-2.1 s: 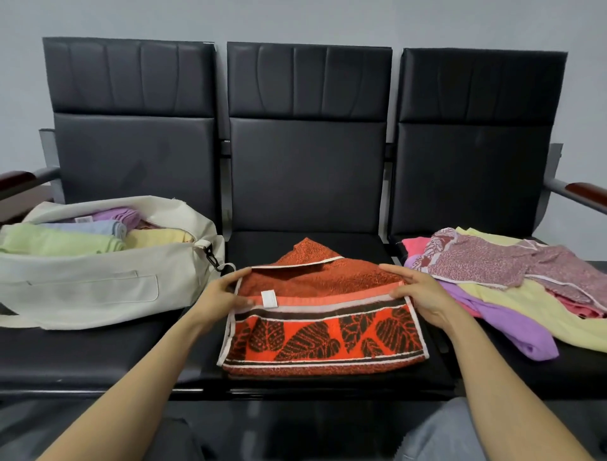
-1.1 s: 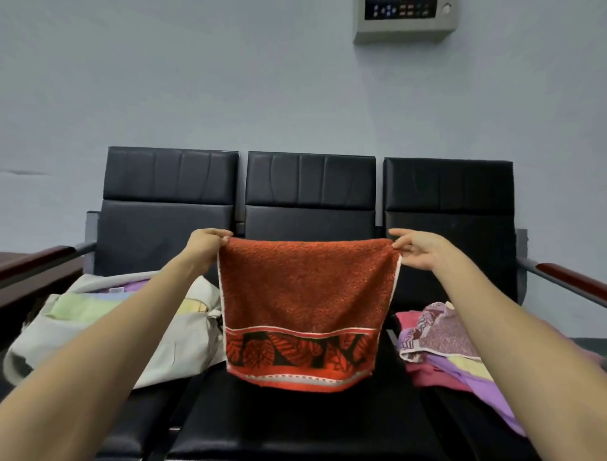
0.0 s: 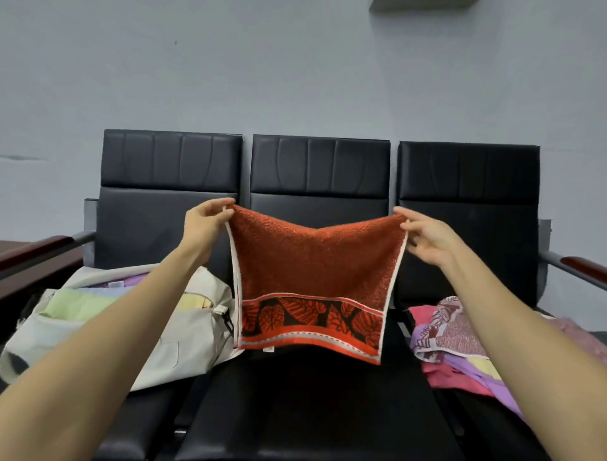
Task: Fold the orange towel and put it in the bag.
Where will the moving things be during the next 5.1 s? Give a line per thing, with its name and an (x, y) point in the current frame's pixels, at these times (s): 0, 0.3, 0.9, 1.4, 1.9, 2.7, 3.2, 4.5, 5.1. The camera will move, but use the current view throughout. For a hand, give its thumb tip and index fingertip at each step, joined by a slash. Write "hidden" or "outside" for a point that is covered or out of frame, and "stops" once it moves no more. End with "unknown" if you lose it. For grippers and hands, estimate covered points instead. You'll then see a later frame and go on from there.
orange leaf-patterned towel: (315, 285) (321, 283) (323, 296) (331, 300) (320, 357) (319, 385) (317, 385) (354, 376) (359, 385)
left hand: (233, 213)/(233, 201) (223, 218)/(228, 203) (237, 205)/(235, 203) (231, 205)/(226, 225) (251, 279)/(247, 290) (244, 412)/(244, 396) (258, 391)/(245, 390) (361, 391)/(371, 383) (344, 395)/(342, 372)
right hand: (399, 229)/(391, 211) (410, 213)/(404, 197) (416, 218)/(414, 216) (440, 214)/(434, 218) (392, 295)/(390, 295) (404, 421)/(401, 419) (330, 400)/(322, 363) (376, 365)/(386, 381) (388, 402)/(397, 379)

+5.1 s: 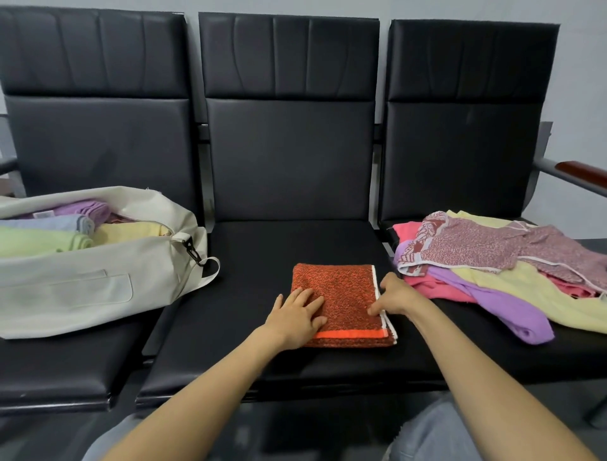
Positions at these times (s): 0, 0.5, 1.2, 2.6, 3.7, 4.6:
orange leaf-patterned towel: (340, 303) (336, 304) (325, 265) (221, 229) (121, 228) (143, 215)
left hand: (324, 314)/(322, 292) (325, 316)/(286, 286) (281, 278)/(280, 237) (173, 222)/(168, 210) (69, 209)/(74, 217) (89, 197)/(79, 200)
right hand: (370, 316)/(380, 294) (354, 302)/(372, 297) (353, 258)/(346, 237) (237, 223)/(241, 209) (132, 211)/(161, 208) (142, 197)/(159, 183)

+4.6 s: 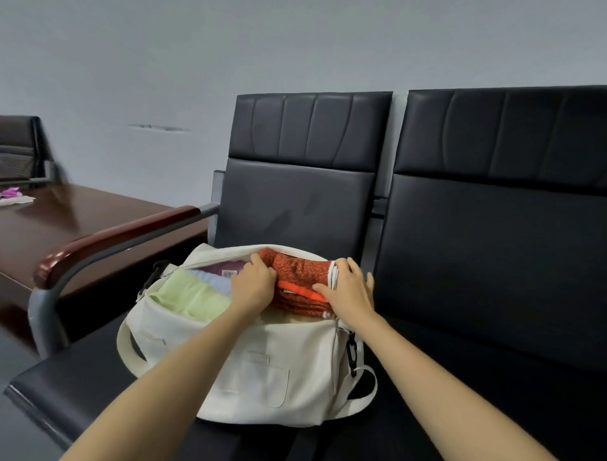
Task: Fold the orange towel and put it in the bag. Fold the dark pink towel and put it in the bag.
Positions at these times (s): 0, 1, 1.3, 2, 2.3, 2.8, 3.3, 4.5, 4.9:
dark pink leaf-patterned towel: outside outside outside outside outside outside outside (514, 315) outside
left hand: (267, 267)/(257, 266) (283, 304)/(277, 292) (284, 302)/(279, 295) outside outside outside outside (463, 316)/(458, 314) outside
right hand: (314, 279)/(333, 265) (327, 304)/(319, 286) (330, 305)/(325, 292) outside outside outside outside outside/(603, 261) outside

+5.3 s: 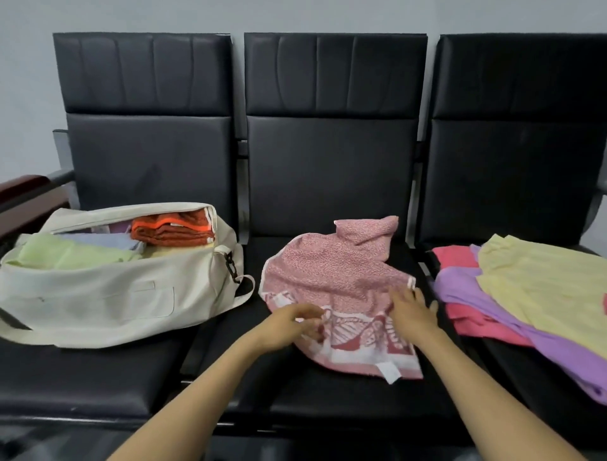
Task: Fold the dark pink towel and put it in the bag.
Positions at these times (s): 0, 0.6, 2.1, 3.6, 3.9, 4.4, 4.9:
dark pink leaf-patterned towel: (340, 290) (345, 297) (369, 323) (344, 367) (343, 362) (347, 279) (364, 338)
left hand: (316, 325)/(320, 318) (302, 354)/(295, 330) (265, 257)/(261, 270) (262, 331)/(259, 336) (285, 351)/(270, 337) (274, 261)/(276, 260) (261, 282)/(259, 282)
right hand: (392, 311)/(389, 285) (373, 371)/(371, 350) (466, 266)/(472, 275) (428, 335)/(442, 346) (416, 353)/(428, 348) (411, 253)/(417, 257) (466, 274)/(476, 276)

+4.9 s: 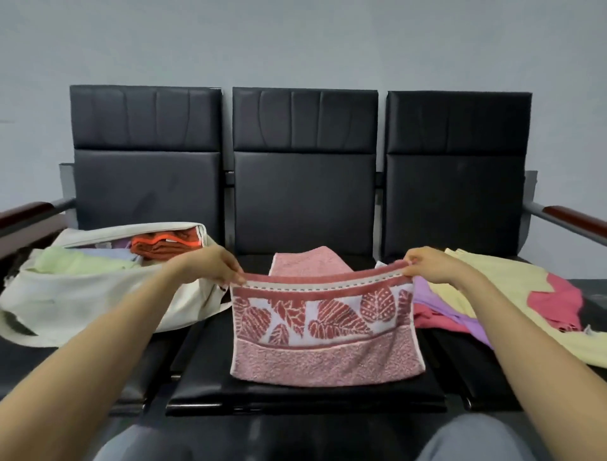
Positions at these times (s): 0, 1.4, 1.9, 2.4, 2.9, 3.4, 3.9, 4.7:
dark pink leaf-patterned towel: (324, 318) (321, 320) (321, 320) (316, 244) (319, 263) (315, 214) (320, 260) (308, 262)
left hand: (243, 279)/(242, 280) (262, 318)/(251, 320) (265, 315)/(262, 314) (236, 204)/(241, 191) (218, 156)/(220, 136) (215, 146)/(217, 134) (221, 172)/(224, 157) (217, 194)/(215, 187)
right hand: (403, 268)/(409, 269) (389, 324)/(390, 331) (391, 316)/(384, 312) (403, 220)/(393, 206) (411, 163)/(405, 141) (413, 149)/(411, 135) (411, 181)/(407, 162) (417, 181)/(407, 179)

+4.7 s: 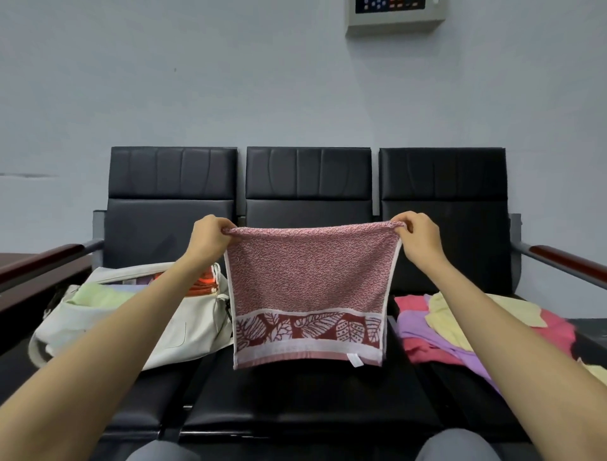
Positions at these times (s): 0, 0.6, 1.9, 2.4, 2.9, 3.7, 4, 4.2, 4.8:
dark pink leaf-patterned towel: (311, 293) (312, 329) (314, 362) (300, 353) (320, 352) (336, 360) (333, 361) (333, 360) (325, 332)
left hand: (236, 236)/(235, 230) (252, 250)/(245, 246) (252, 359)/(231, 365) (255, 325)/(256, 322) (311, 327)/(319, 320) (324, 338)/(321, 326) (320, 355)/(312, 338) (321, 356)/(310, 337) (299, 334)/(296, 308)
right hand: (400, 224)/(392, 223) (389, 243)/(385, 242) (367, 362)/(369, 368) (297, 369)/(293, 351) (350, 346)/(346, 351) (358, 357)/(354, 352) (354, 365)/(365, 356) (347, 354)/(352, 358) (347, 322)/(336, 306)

